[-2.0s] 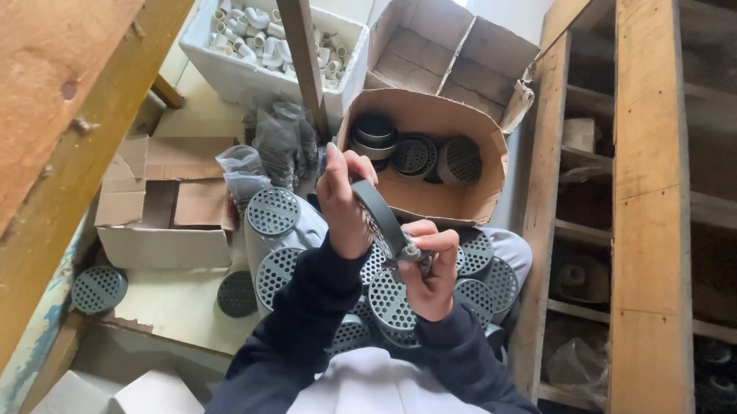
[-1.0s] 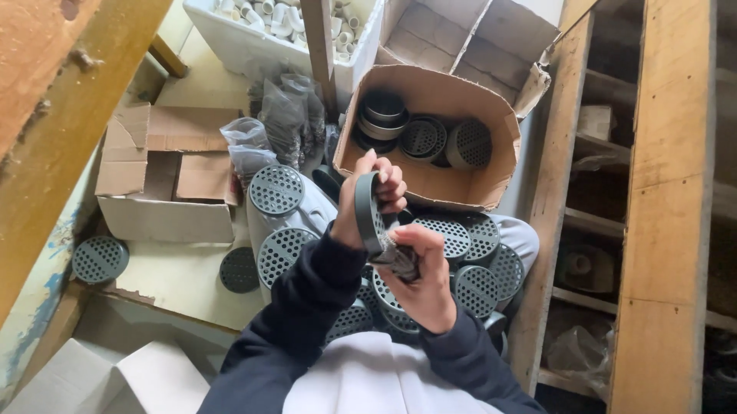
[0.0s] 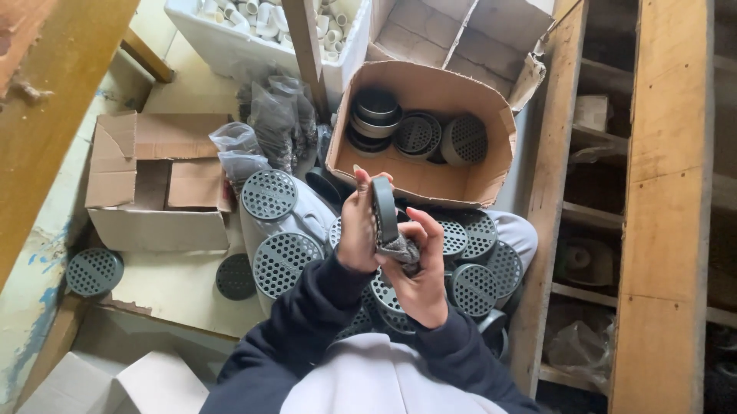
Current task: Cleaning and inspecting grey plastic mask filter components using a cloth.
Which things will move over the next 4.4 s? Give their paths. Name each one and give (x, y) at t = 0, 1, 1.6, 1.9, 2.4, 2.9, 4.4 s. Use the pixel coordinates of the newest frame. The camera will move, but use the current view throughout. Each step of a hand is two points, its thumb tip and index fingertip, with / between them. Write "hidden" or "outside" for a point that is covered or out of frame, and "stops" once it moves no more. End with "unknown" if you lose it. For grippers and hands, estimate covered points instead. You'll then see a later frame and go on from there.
grey cleaning cloth: (401, 250) (414, 255) (423, 248) (396, 247) (387, 230) (402, 227) (408, 182)
grey perforated filter cap: (385, 212) (398, 216) (401, 214) (392, 212) (385, 224) (395, 228) (398, 204)
left hand: (361, 171)/(388, 184) (379, 183)/(396, 187) (389, 186)/(397, 174) (357, 185)/(395, 165) (357, 204)/(388, 181) (373, 205)/(402, 189) (379, 208)/(400, 202)
right hand: (378, 257)/(414, 206) (384, 259)/(425, 196) (400, 255)/(428, 206) (394, 247)/(400, 220) (399, 221)/(392, 210) (401, 209)/(412, 219) (398, 208)/(398, 185)

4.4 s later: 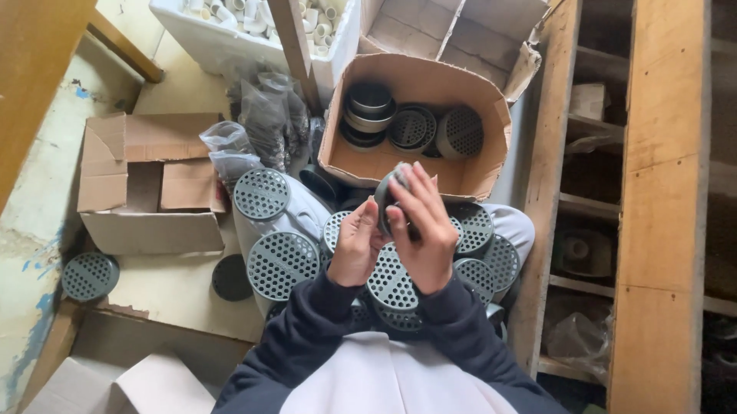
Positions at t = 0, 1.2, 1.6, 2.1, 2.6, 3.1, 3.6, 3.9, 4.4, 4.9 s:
grey cleaning cloth: (400, 178) (386, 229) (414, 198) (438, 172) (454, 155) (434, 155) (478, 108) (436, 172) (428, 222) (429, 242)
grey perforated filter cap: (391, 201) (376, 197) (330, 251) (322, 260) (344, 213) stops
grey perforated filter cap: (412, 127) (412, 127) (412, 127) (412, 127) (412, 127) (413, 125) (434, 120) (426, 148) (403, 226) (387, 241)
left hand: (373, 205)/(394, 198) (329, 195)/(353, 184) (296, 249)/(305, 227) (312, 254)/(287, 233) (425, 150)/(415, 138) (414, 143)/(411, 137) (425, 105)/(426, 111) (426, 166)/(417, 188) (380, 196)/(398, 220) (310, 211)/(340, 209)
right hand: (390, 205)/(389, 182) (375, 257)/(358, 252) (356, 255)/(354, 231) (363, 248)/(358, 236) (451, 129)/(448, 126) (433, 137)/(430, 135) (505, 88)/(488, 84) (453, 156)/(433, 164) (456, 181)/(411, 213) (481, 230)/(437, 223)

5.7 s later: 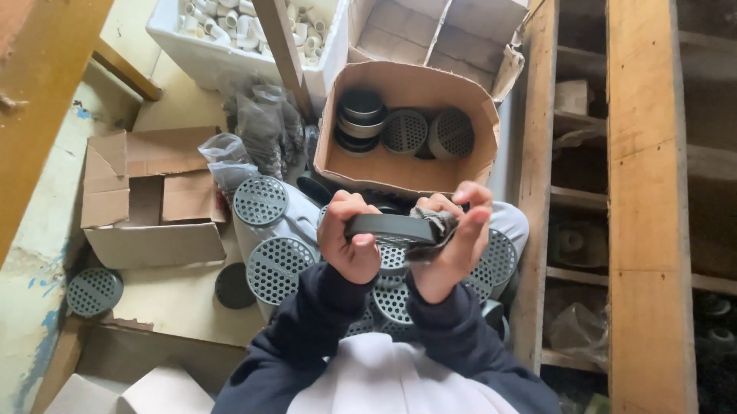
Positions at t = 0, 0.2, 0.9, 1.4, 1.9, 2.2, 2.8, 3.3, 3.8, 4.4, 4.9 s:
grey cleaning cloth: (433, 231) (425, 241) (448, 228) (409, 225) (393, 229) (403, 219) (380, 206) (379, 198) (383, 194) (375, 228) (462, 179)
grey perforated filter cap: (391, 229) (393, 219) (406, 224) (393, 221) (370, 206) (363, 205) (375, 213) (372, 211) (371, 208) (357, 205) (381, 190)
left hand: (361, 240)/(371, 215) (342, 207)/(367, 202) (400, 226)/(399, 200) (417, 238)/(420, 204) (337, 187)/(355, 173) (328, 192)/(353, 157) (348, 205)/(373, 162) (343, 201)/(370, 160) (341, 194)/(371, 158) (327, 187)/(355, 164) (371, 197)/(365, 180)
right hand: (485, 217)/(461, 202) (471, 233)/(455, 220) (512, 218)/(484, 188) (444, 202)/(424, 182) (417, 236)/(406, 219) (417, 234)/(425, 209) (385, 189)/(383, 182) (384, 198)/(375, 197) (390, 197)/(389, 180) (365, 256)/(367, 216) (468, 178)/(471, 159)

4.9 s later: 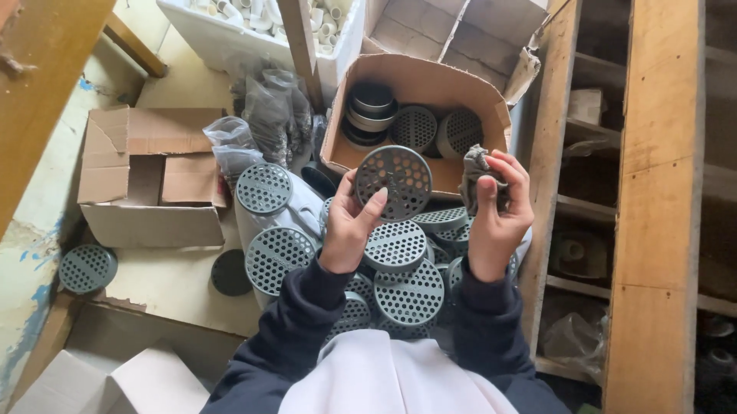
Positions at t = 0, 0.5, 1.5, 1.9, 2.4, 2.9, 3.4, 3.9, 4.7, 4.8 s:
grey cleaning cloth: (479, 178) (413, 182) (393, 207) (454, 270) (470, 295) (503, 181) (504, 146) (506, 103) (390, 217) (416, 209)
grey perforated filter cap: (393, 183) (393, 196) (400, 198) (433, 232) (462, 259) (462, 233) (462, 233) (462, 233) hidden hidden
large grey perforated filter cap: (413, 129) (413, 129) (413, 129) (413, 129) (413, 129) (413, 129) (412, 133) (444, 124) (383, 234) (396, 235)
left hand: (383, 190)/(377, 172) (368, 206)/(384, 226) (360, 201)/(382, 219) (406, 206)/(428, 200) (454, 255)/(454, 244) (419, 141)/(414, 131) (404, 167)/(407, 152) (438, 144)/(446, 121) (403, 228)/(402, 229) (405, 236)/(408, 234)
right hand: (486, 178)/(489, 158) (414, 204)/(411, 187) (390, 228)/(367, 223) (461, 236)/(457, 217) (479, 261)/(475, 269) (494, 162)/(494, 156) (425, 158)/(427, 149) (524, 71)/(501, 81) (423, 204)/(397, 201) (453, 208)/(409, 204)

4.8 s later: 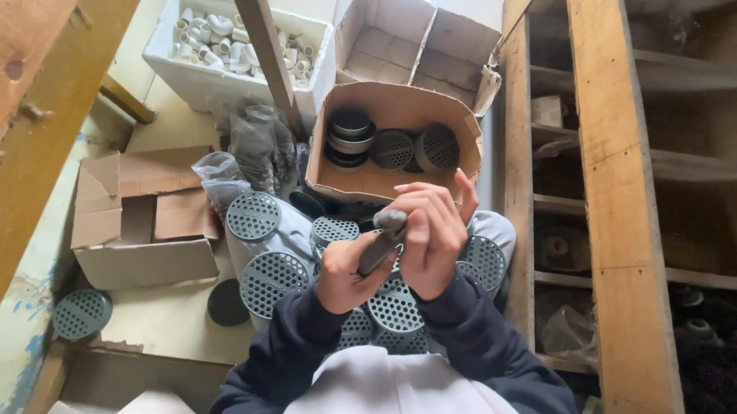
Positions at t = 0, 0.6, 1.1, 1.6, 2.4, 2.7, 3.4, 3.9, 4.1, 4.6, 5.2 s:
grey cleaning cloth: (391, 221) (412, 207) (426, 198) (402, 187) (356, 167) (357, 191) (358, 239) (356, 254) (368, 241) (358, 223) (374, 224)
large grey perforated filter cap: (379, 248) (393, 244) (385, 232) (368, 202) (353, 218) (373, 205) (383, 204) (356, 237) (358, 248) (343, 239) (352, 242)
left hand: (389, 250)/(391, 247) (385, 262)/(383, 254) (371, 292)/(365, 226) (353, 223)/(340, 205) (330, 240)/(364, 228) (329, 225)/(359, 249) (327, 208)/(338, 190) (321, 214)/(345, 179) (309, 264)/(345, 182) (295, 243)/(329, 169) (302, 234)/(346, 177)
right hand: (423, 216)/(386, 218) (398, 217)/(368, 220) (442, 177)/(425, 212) (411, 199)/(383, 201) (367, 171)/(356, 135) (359, 233)/(347, 202) (372, 256)/(359, 233) (363, 254)/(358, 240) (375, 238)/(376, 229) (366, 238)/(358, 225) (383, 243)/(371, 238)

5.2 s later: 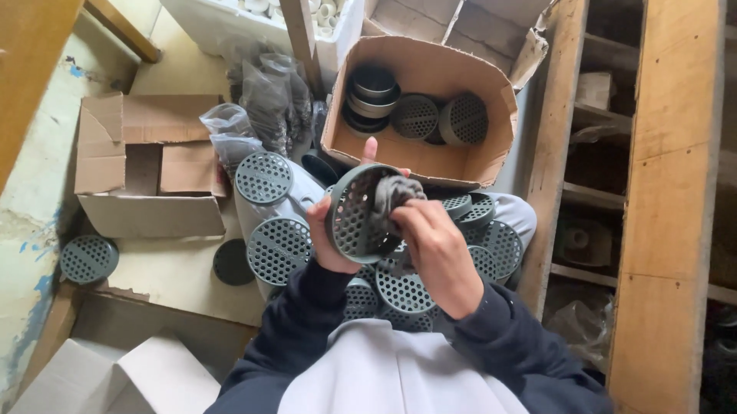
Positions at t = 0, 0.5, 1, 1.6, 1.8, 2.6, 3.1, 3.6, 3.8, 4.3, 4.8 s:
grey cleaning cloth: (397, 200) (360, 231) (472, 301) (526, 247) (499, 177) (453, 168) (485, 116) (456, 184) (486, 181) (467, 211) (472, 212)
large grey perforated filter cap: (368, 214) (366, 220) (470, 249) (467, 258) (468, 251) (468, 251) (468, 251) hidden hidden hidden hidden
grey perforated filter cap: (464, 120) (464, 120) (464, 120) (464, 120) (464, 120) (458, 107) (441, 96) (429, 194) (450, 198) (437, 203) (427, 212)
left hand: (319, 203)/(369, 143) (318, 208)/(366, 150) (461, 252)/(468, 215) (468, 228)/(464, 205) (464, 164)/(459, 149) (455, 116)/(433, 104) (430, 90)/(428, 86) (447, 207)/(433, 191) (458, 213)/(455, 196) (441, 209)/(439, 200) (442, 218)/(441, 208)
right hand: (404, 221)/(392, 215) (379, 256)/(353, 240) (500, 276)/(492, 271) (525, 231)/(539, 232) (508, 156)/(502, 137) (463, 137)/(461, 126) (527, 89)/(524, 83) (469, 193)/(445, 160) (538, 175)/(482, 166) (496, 158)/(458, 192) (466, 178)/(460, 214)

